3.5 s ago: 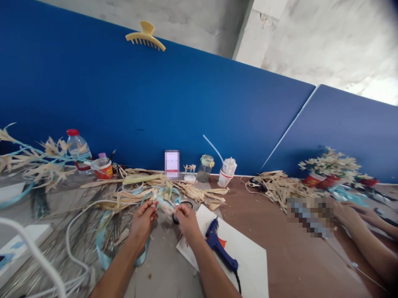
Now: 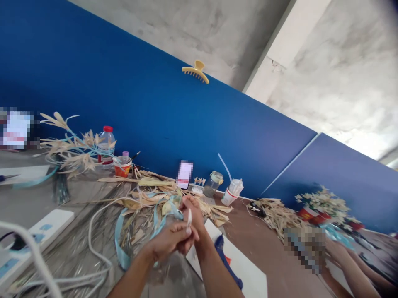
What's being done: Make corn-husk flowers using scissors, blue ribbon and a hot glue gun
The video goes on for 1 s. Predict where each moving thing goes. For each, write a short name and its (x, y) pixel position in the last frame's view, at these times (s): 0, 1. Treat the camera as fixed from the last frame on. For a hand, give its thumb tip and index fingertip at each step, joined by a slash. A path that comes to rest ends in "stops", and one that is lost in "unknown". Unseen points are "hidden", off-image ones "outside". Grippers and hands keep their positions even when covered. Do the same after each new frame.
left hand: (193, 226)/(196, 239) (191, 219)/(187, 226)

